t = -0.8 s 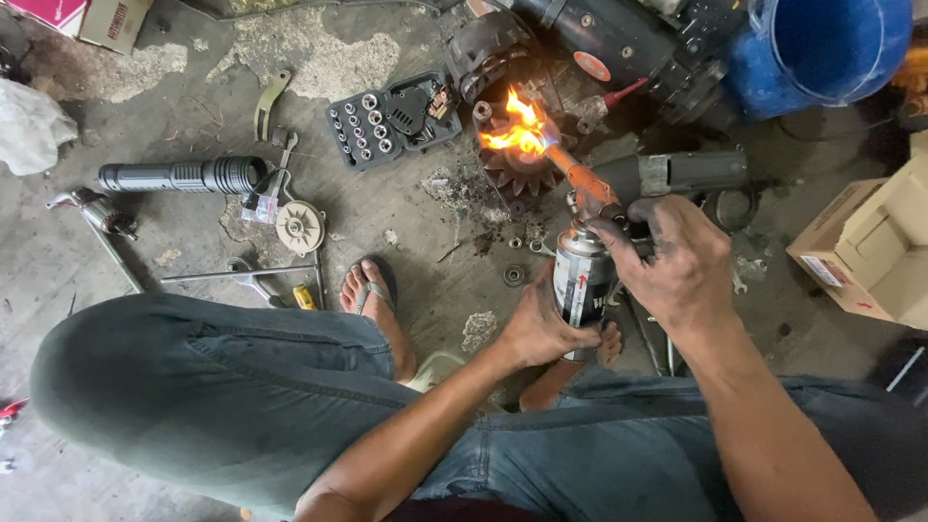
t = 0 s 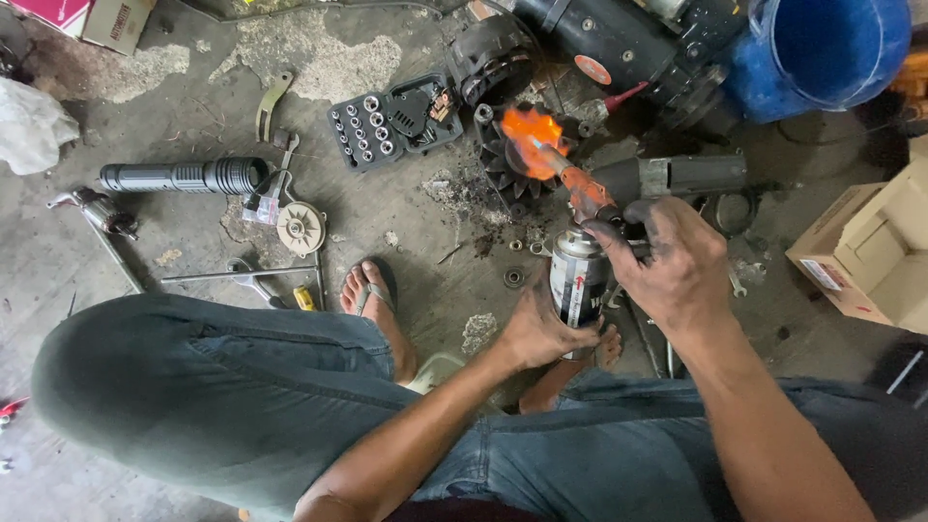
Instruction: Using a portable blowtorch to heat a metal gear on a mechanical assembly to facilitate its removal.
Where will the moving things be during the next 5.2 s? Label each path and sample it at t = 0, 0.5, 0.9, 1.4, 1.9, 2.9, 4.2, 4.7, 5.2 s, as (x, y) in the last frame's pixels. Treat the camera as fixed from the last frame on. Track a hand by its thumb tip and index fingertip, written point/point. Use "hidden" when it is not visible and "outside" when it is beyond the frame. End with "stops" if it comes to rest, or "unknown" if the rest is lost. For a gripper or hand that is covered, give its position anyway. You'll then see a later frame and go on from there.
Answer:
left hand: (614, 338)/(583, 280) (600, 327)/(584, 277) (611, 335)/(574, 273) (614, 342)/(586, 292) (622, 343)/(587, 290) (624, 341)/(588, 284) (599, 320)/(594, 296) (619, 346)/(603, 333) (620, 346)/(600, 295)
right hand: (594, 219)/(633, 217) (594, 226)/(633, 222) (591, 227)/(631, 223) (594, 231)/(631, 229) (596, 231)/(633, 227) (595, 227)/(637, 223) (598, 230)/(639, 225) (605, 227)/(645, 224) (612, 223)/(653, 220)

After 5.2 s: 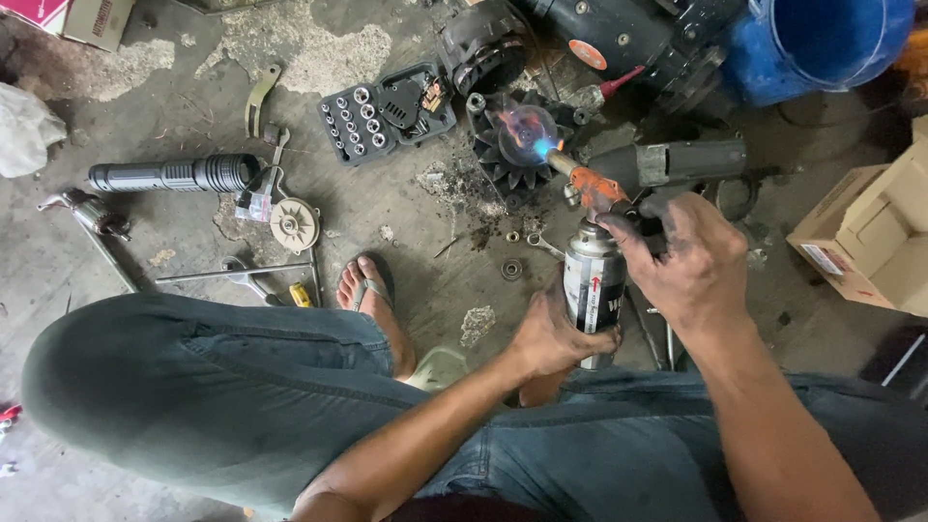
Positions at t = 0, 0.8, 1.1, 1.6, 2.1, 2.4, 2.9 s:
blowtorch with orange head and gas canister: (592, 248) (590, 248) (596, 248) (835, 206) (869, 251) (828, 320) (822, 312)
left hand: (620, 340)/(599, 289) (623, 340)/(592, 282) (622, 346)/(592, 296) (768, 352)/(745, 237) (514, 296)/(518, 279) (437, 171)/(437, 167) (477, 102)/(475, 114)
right hand: (610, 216)/(652, 212) (613, 214)/(653, 216) (629, 207)/(657, 232) (777, 299)/(791, 248) (822, 268)/(870, 248) (781, 304)/(827, 295) (779, 307)/(803, 313)

